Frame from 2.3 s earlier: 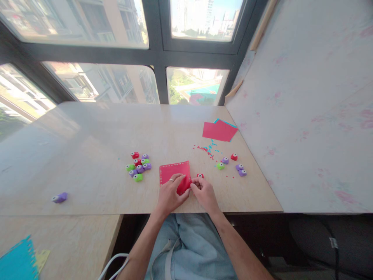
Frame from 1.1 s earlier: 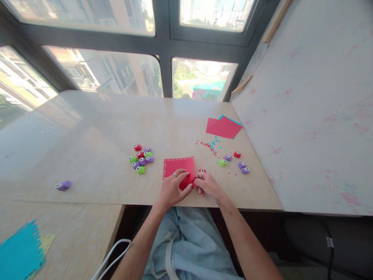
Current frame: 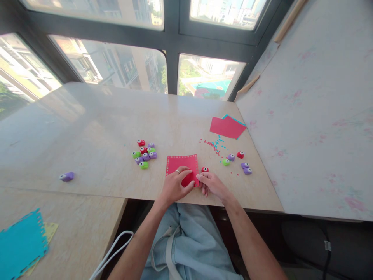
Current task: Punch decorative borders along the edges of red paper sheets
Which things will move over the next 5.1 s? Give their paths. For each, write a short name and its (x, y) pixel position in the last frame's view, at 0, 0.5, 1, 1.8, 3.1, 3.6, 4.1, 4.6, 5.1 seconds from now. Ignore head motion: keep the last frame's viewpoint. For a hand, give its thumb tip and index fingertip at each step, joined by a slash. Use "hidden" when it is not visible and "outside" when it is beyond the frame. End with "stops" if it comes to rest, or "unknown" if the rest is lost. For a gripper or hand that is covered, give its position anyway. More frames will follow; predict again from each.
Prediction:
left hand: (193, 181)/(193, 173) (195, 183)/(194, 172) (195, 182)/(194, 173) (194, 182)/(193, 173) (191, 180)/(193, 179) (189, 179)/(190, 184) stops
right hand: (196, 175)/(200, 184) (196, 177)/(200, 184) (196, 178)/(199, 184) (197, 179)/(199, 184) (194, 179)/(196, 182) (192, 179)/(195, 182) stops

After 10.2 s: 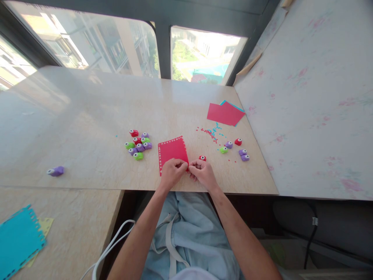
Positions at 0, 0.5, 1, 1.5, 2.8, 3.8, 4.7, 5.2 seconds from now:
right hand: (190, 168)/(189, 169) (190, 169)/(189, 169) (189, 168)/(190, 169) (189, 169)/(190, 169) (191, 169)/(187, 168) (191, 169)/(187, 169) (192, 168)/(188, 170) (200, 165)/(199, 165)

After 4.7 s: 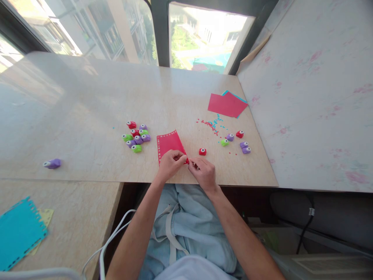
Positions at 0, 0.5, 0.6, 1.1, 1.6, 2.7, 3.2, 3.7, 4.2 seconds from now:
left hand: (186, 157)/(185, 163) (186, 155)/(184, 163) (184, 156)/(183, 162) (185, 158)/(184, 162) (189, 166)/(191, 165) (189, 166)/(190, 168) (185, 163)/(187, 163) (158, 154)/(160, 152) (129, 154)/(125, 148)
right hand: (191, 161)/(188, 163) (200, 157)/(199, 157) (201, 156)/(200, 157) (197, 160)/(196, 161) (191, 164)/(190, 165) (192, 168)/(189, 167) (191, 168)/(189, 167) (192, 169)/(188, 169) (190, 170)/(186, 170)

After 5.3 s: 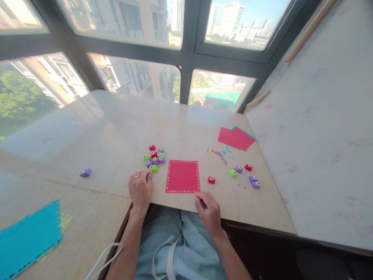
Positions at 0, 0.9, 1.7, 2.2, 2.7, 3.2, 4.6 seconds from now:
small red craft punch: (212, 180) (212, 180) (212, 180) (212, 180) (212, 180) (207, 170) (147, 175)
left hand: (149, 175)/(151, 174) (151, 177)/(152, 177) (172, 172)/(172, 177) (212, 161)/(215, 150) (212, 184)/(217, 175) (206, 173)/(209, 168) (149, 182)/(148, 184)

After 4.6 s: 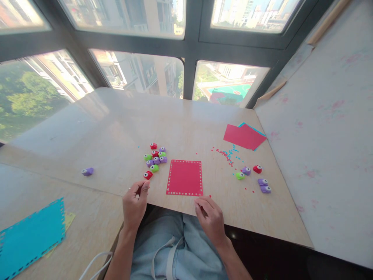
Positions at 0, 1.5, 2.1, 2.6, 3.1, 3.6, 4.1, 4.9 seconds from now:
red paper sheet with punched border: (185, 177) (185, 177) (185, 177) (184, 177) (185, 178) (185, 178) (186, 179) (191, 188)
left hand: (148, 183)/(148, 185) (176, 188)/(172, 178) (178, 190)/(173, 179) (179, 191)/(174, 180) (180, 191)/(174, 180) (180, 190)/(174, 179) (164, 197)/(164, 190) (188, 205)/(188, 208)
right hand: (198, 204)/(193, 202) (203, 189)/(207, 181) (213, 191)/(209, 188) (210, 197)/(205, 191) (202, 196)/(198, 193) (193, 193)/(196, 204) (197, 196)/(196, 206) (203, 209)/(202, 214)

